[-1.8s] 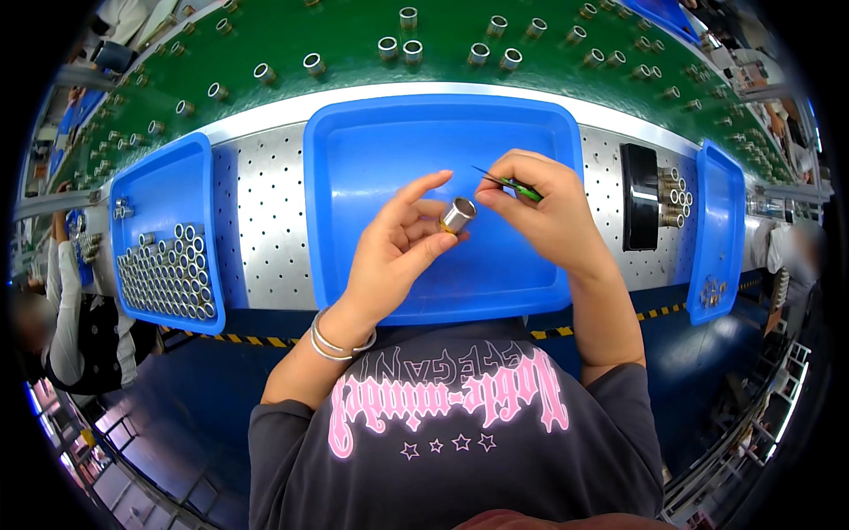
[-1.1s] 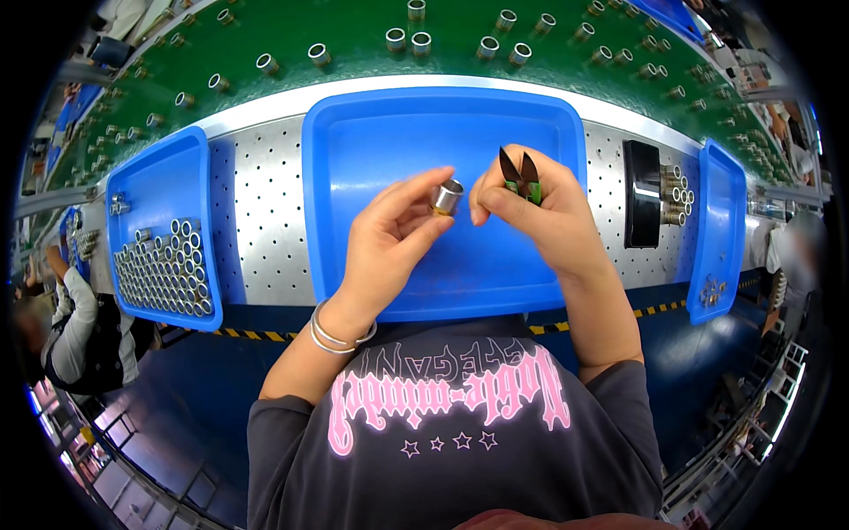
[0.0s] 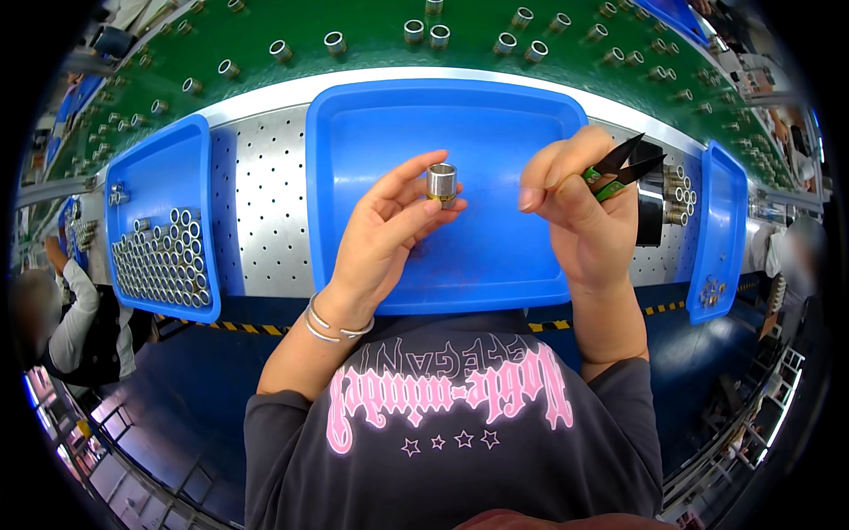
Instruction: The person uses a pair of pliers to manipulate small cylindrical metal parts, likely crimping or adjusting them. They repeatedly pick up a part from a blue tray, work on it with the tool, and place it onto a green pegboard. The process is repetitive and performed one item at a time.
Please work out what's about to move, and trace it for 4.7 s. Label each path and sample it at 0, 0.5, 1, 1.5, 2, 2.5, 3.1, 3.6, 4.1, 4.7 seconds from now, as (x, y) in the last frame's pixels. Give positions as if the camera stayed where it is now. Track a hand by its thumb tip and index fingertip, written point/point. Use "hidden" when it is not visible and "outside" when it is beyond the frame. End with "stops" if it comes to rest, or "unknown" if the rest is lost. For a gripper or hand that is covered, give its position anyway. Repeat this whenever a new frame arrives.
green-handled snips: (610, 176) (590, 141) (485, 194) (487, 197) (491, 199) (493, 197) (505, 193) (506, 194) (515, 197) (483, 203)
metal cylinder with yellow band: (442, 183) (452, 188) (437, 173) (440, 178) (440, 179) (438, 181) (434, 181) (436, 185) (440, 200) (430, 186)
left hand: (439, 200)/(442, 154) (449, 208)/(451, 160) (432, 192)/(428, 149) (439, 198)/(433, 155) (439, 199)/(433, 154) (437, 196)/(436, 159) (430, 194)/(434, 153) (440, 207)/(440, 155) (441, 212)/(450, 171) (439, 207)/(429, 154)
right hand: (570, 188)/(556, 183) (555, 153)/(533, 122) (473, 200)/(474, 181) (475, 203)/(474, 186) (476, 203)/(477, 188) (475, 204)/(474, 182) (475, 191)/(480, 177) (476, 195)/(479, 178) (493, 198)/(489, 177) (470, 213)/(473, 192)

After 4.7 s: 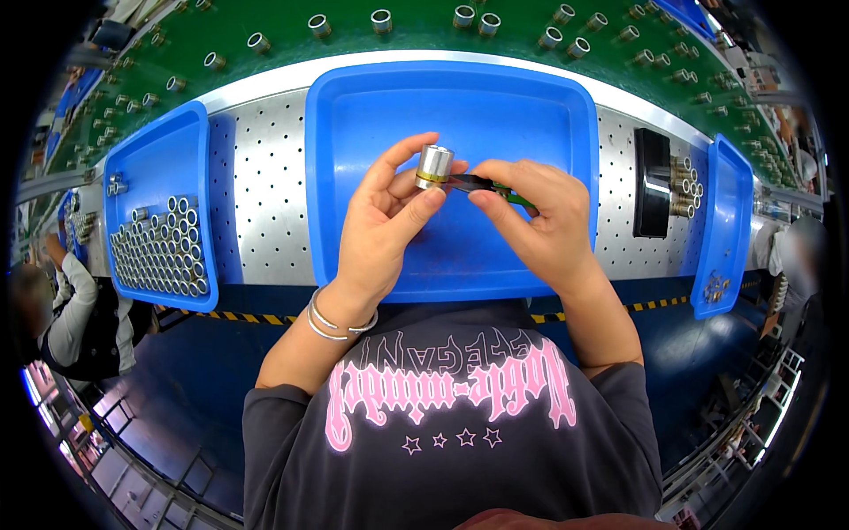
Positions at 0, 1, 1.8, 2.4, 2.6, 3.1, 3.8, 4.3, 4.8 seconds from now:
green-handled snips: (488, 187) (531, 184) (579, 41) (616, 57) (609, 64) (548, 142) (529, 176) (533, 203) (524, 176)
metal cylinder with yellow band: (434, 167) (455, 182) (553, 28) outside stops
metal cylinder with yellow band: (578, 48) (578, 48) (590, 53) (594, 55) (596, 58) (495, 141) (444, 160) (439, 158) (478, 204)
left hand: (443, 191)/(433, 136) (453, 203)/(445, 145) (455, 226)/(475, 196) (430, 208)/(445, 172) (450, 213)/(468, 180) (456, 191)/(457, 146) (441, 181)/(440, 131) (431, 175)/(431, 129) (462, 220)/(466, 153)
right hand: (475, 198)/(478, 176) (489, 192)/(497, 170) (550, 38)/(549, 36) (601, 49)/(604, 47) (600, 59)/(604, 58) (518, 140)/(514, 134) (491, 189)/(492, 191) (494, 213)/(493, 202) (497, 194)/(485, 171)

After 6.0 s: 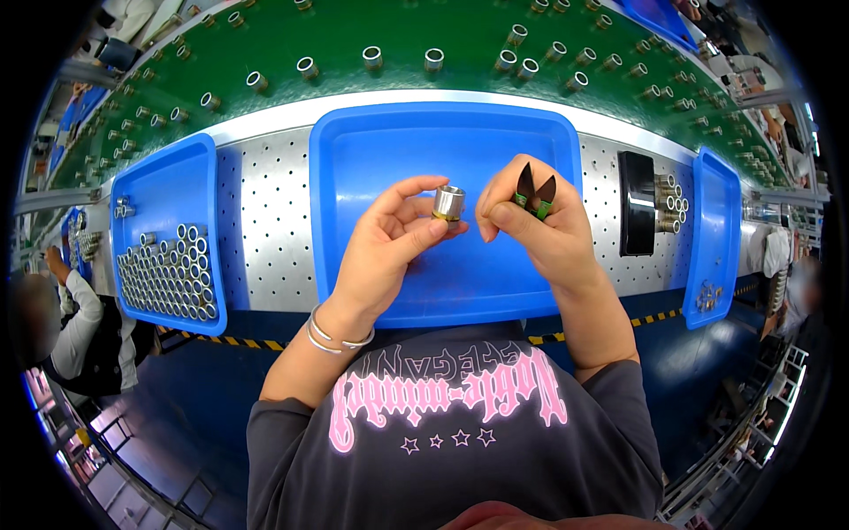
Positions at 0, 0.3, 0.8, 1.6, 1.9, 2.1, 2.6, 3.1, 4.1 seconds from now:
green-handled snips: (533, 199) (535, 193) (560, 140) (602, 203) (531, 160) (479, 207) (480, 216) (490, 213) (499, 212)
metal cylinder with yellow band: (448, 204) (449, 208) (460, 222) (444, 206) (436, 196) (429, 190) (432, 198) (436, 199) (442, 201)
left hand: (445, 226)/(443, 180) (447, 230)/(445, 186) (456, 247)/(455, 189) (442, 230)/(444, 185) (433, 212)/(435, 174) (426, 208)/(424, 168) (435, 220)/(423, 174) (435, 221)/(427, 177) (428, 207)/(440, 175)
right hand: (492, 209)/(494, 211) (492, 203)/(491, 204) (538, 132)/(530, 138) (555, 210)/(549, 201) (525, 184)/(511, 148) (468, 219)/(469, 192) (468, 222)/(468, 206) (470, 224)/(472, 207) (483, 215)/(479, 196)

